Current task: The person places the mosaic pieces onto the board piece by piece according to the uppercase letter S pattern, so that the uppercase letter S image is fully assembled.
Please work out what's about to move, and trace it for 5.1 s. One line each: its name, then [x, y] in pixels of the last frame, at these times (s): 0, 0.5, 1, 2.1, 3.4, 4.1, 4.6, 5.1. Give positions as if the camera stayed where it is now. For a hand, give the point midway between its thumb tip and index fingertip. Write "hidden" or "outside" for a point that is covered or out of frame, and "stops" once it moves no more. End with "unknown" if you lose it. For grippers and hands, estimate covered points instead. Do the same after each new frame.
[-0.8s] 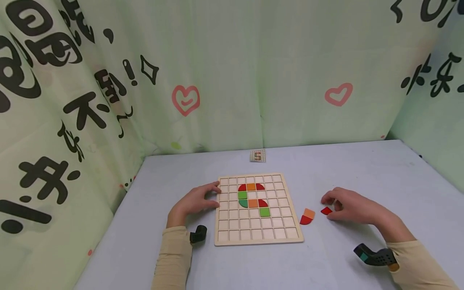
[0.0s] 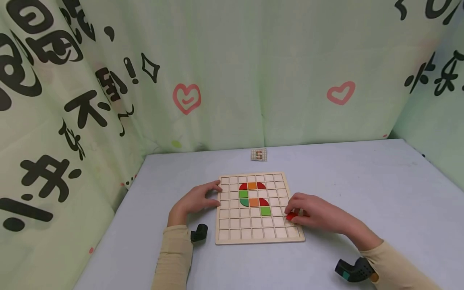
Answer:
red quarter-circle mosaic piece: [291, 216] [269, 221] stops
right hand: [294, 217] [273, 222] [272, 222] [272, 220] [325, 205] [313, 212] stops

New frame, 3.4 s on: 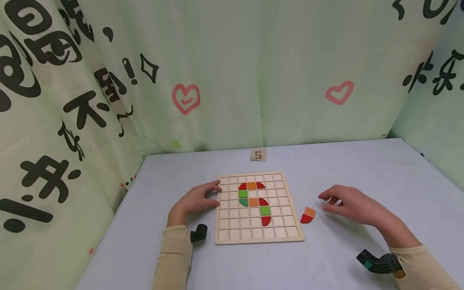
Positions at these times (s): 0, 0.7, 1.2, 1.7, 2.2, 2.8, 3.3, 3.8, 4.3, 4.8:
orange square mosaic piece: [310, 212] [310, 213] [310, 211] [310, 212] [310, 210] [275, 218] [258, 219] stops
right hand: [324, 205] [312, 211] [314, 212] [311, 213] [309, 211] [276, 218] [261, 220] [261, 220] [261, 220] [285, 211]

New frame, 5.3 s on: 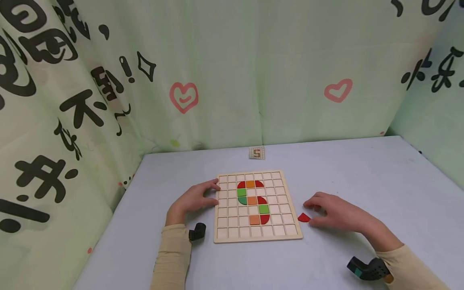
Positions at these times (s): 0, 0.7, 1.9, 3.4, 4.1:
red quarter-circle mosaic piece: [304, 217] [303, 216] [302, 211] [244, 220] [243, 218]
right hand: [309, 215] [306, 215] [308, 210] [251, 219] [250, 218]

